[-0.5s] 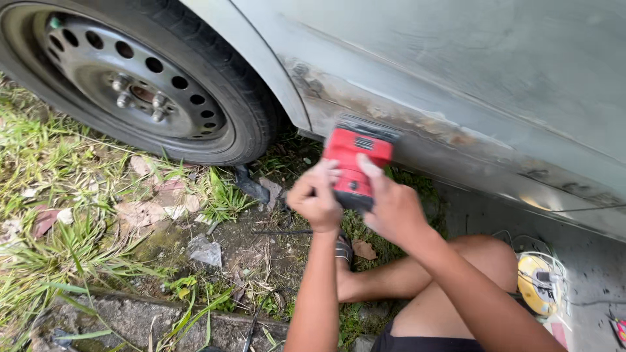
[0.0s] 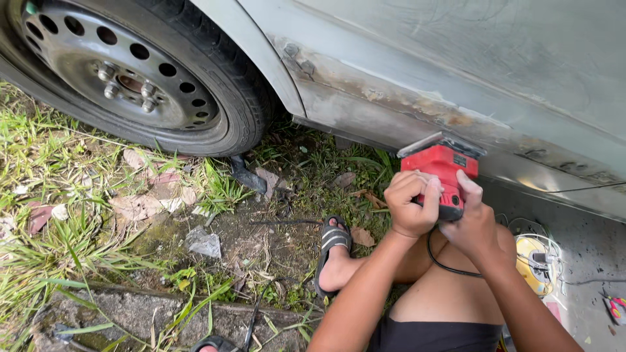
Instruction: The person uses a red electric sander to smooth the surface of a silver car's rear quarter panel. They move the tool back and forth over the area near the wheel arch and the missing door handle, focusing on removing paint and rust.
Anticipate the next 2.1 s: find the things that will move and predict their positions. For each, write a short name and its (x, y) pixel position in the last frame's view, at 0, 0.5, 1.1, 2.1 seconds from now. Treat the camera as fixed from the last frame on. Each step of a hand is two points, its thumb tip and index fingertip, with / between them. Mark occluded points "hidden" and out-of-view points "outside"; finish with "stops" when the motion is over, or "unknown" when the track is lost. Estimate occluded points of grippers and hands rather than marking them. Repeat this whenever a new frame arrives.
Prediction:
red electric sander: (439, 174) (342, 143) (397, 164) (355, 149)
left hand: (432, 182)/(431, 203) (291, 160)/(317, 174) (361, 175)/(376, 191) (304, 167)/(326, 173)
right hand: (442, 220)/(459, 175) (357, 195)/(352, 141) (404, 213)/(406, 160) (370, 197)/(370, 147)

